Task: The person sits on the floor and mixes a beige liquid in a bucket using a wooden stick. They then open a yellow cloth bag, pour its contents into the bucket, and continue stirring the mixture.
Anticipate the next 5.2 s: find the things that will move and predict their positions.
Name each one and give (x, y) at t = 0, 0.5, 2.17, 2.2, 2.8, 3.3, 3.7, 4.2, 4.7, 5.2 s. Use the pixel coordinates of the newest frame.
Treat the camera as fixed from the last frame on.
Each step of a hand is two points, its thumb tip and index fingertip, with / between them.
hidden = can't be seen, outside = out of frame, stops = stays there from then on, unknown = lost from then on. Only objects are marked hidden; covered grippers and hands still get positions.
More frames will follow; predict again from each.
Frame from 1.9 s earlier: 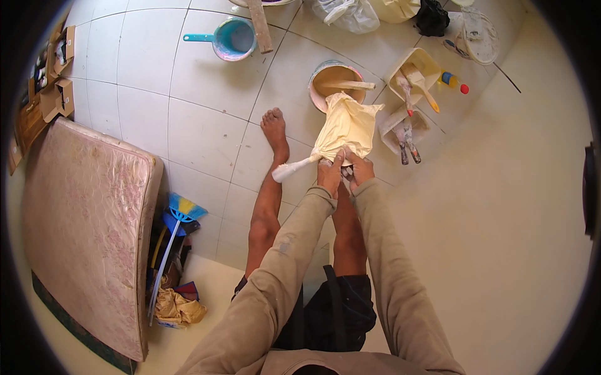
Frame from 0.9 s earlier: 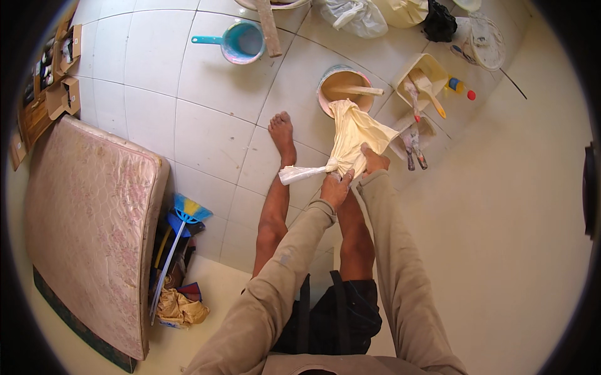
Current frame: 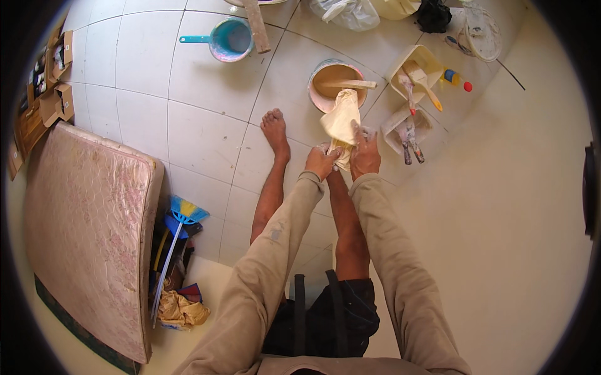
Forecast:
paint-filled pale yellow plastic bag: (343, 122) (339, 126) (338, 118) (339, 118) (338, 126) (344, 136) (348, 134) (348, 147) (346, 156) (341, 157)
left hand: (340, 149)/(338, 151) (327, 135)/(325, 134) (347, 138)/(338, 146) (346, 138)/(338, 146) (341, 128)/(340, 133) (338, 121)/(341, 126) (344, 113)/(346, 120) (351, 122)/(351, 124) (343, 119)/(346, 121) (340, 118)/(341, 119)
right hand: (351, 146)/(354, 128) (350, 152)/(345, 145) (331, 156)/(336, 150) (332, 158)/(337, 152) (335, 169)/(339, 165) (342, 181)/(344, 173) (352, 181)/(356, 168) (355, 163)/(352, 164) (349, 167)/(345, 171) (346, 174)/(341, 178)

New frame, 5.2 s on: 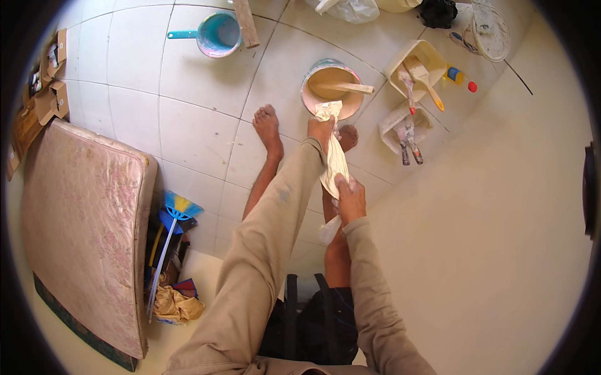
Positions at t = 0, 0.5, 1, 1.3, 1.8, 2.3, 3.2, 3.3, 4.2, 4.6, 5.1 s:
paint-filled pale yellow plastic bag: (335, 157) (337, 158) (340, 162) (342, 164) (339, 155) (342, 126) (335, 129) (334, 128) (338, 145) stops
left hand: (335, 116)/(336, 117) (332, 107)/(343, 114) (336, 113)/(338, 116) (341, 112)/(343, 116) (342, 117)/(339, 117) (343, 131)/(335, 125) (333, 129)/(331, 127) (332, 129)/(329, 126) (339, 122)/(338, 120) (335, 118)/(341, 119) (339, 117)/(343, 119)
right hand: (339, 177)/(334, 180) (346, 174)/(338, 176) (348, 175)/(338, 177) (345, 176)/(335, 178) (339, 174)/(326, 178) (347, 123)/(354, 111) (347, 120)/(346, 122) stops

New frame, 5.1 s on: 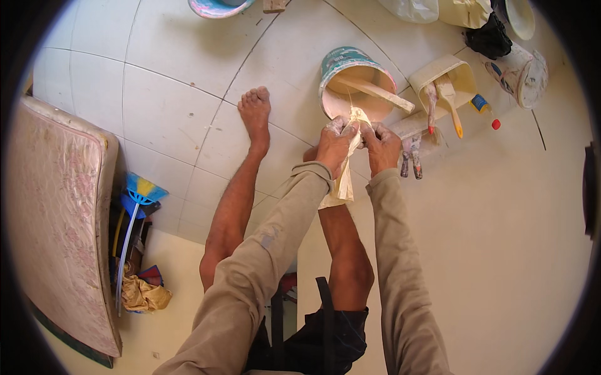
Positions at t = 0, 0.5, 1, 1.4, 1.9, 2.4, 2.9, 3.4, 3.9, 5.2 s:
paint-filled pale yellow plastic bag: (347, 159) (354, 162) (353, 160) (352, 158) (351, 159) (349, 158) (350, 143) (365, 132) hidden outside
left hand: (357, 123)/(359, 125) (356, 122)/(359, 122) (351, 118)/(353, 117) (354, 120)/(354, 119) (357, 120)/(356, 118) (355, 121)/(350, 119) (356, 133)/(349, 119) (362, 148)/(354, 135) unknown
right hand: (363, 126)/(363, 129) (364, 122)/(368, 119) (363, 121)/(363, 118) (361, 120)/(364, 118) (364, 116)/(370, 120) (364, 113)/(370, 119) (365, 116)/(371, 117) (380, 136)/(381, 129) (416, 206)/(409, 192) (389, 212)/(388, 199)

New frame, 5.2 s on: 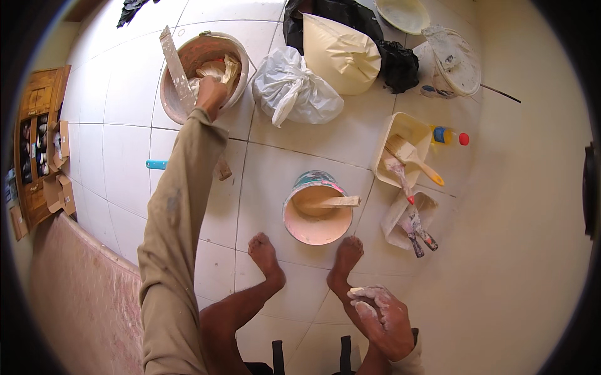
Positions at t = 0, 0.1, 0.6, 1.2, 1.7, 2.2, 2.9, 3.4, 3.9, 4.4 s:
teal and pink paint bucket: (317, 209) (317, 209) (317, 209) (318, 206) (318, 213) (321, 206) (327, 205) stops
wooden stirring stick: (335, 202) (335, 202) (335, 202) (321, 202) (334, 217) (341, 210) (344, 188) (337, 207) stops
left hand: (220, 86)/(219, 80) (214, 90)/(213, 77) (279, 175)/(279, 167) (292, 197)/(289, 191) (288, 202)/(288, 196) (293, 196)/(288, 188) (305, 200)/(295, 190) (307, 197)/(295, 186) stops
right hand: (361, 306)/(358, 295) (369, 313)/(366, 298) (375, 247)/(383, 223) (319, 218)/(324, 202) (344, 227)/(343, 221) (354, 225)/(350, 218) (357, 218)/(353, 208) (349, 227)/(346, 217) (353, 225)/(353, 217) (353, 227)/(353, 216)

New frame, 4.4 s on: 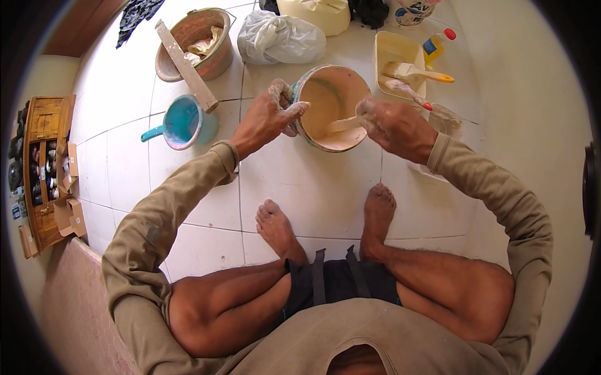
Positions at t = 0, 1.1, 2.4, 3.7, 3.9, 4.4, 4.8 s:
teal and pink paint bucket: (332, 108) (328, 102) (325, 107) (329, 107) (332, 106) (338, 108) (329, 121)
wooden stirring stick: (349, 123) (368, 85) (365, 101) (350, 99) (351, 117) (360, 99) (359, 92)
left hand: (307, 106)/(292, 105) (304, 97)/(289, 98) (298, 105)/(285, 107) (298, 104)/(288, 104) (303, 104)/(292, 104) (309, 105)/(295, 105) (291, 118)/(292, 119)
right hand: (368, 127)/(363, 111) (366, 131)/(366, 128) (368, 114)/(368, 98) (356, 108)/(353, 99) (355, 119)/(353, 110) (361, 107)/(357, 97) (363, 93)/(368, 89)

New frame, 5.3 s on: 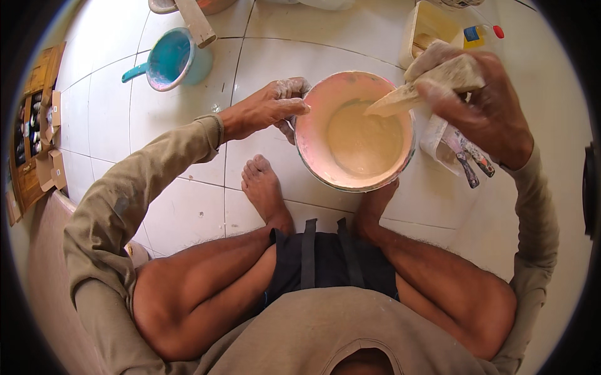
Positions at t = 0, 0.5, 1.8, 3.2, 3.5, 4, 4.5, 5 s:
teal and pink paint bucket: (355, 130) (356, 115) (357, 93) (359, 71) (358, 69) (359, 50) (339, 46) (355, 55)
wooden stirring stick: (418, 90) (378, 142) (391, 107) (390, 74) (396, 60) (415, 27) (412, 30) (427, 26)
left hand: (311, 105)/(315, 106) (316, 94)/(315, 95) (317, 79)/(307, 78) (323, 69)/(313, 69) (316, 73)/(313, 66) (315, 62)/(314, 56) (304, 56)/(301, 54) (308, 58)/(309, 60)
right hand: (426, 89)/(425, 79) (392, 153)/(379, 134) (395, 117)/(385, 97) (389, 80)/(385, 63) (401, 64)/(398, 53) (419, 38)/(415, 19) (423, 39)/(416, 22) (434, 32)/(431, 21)

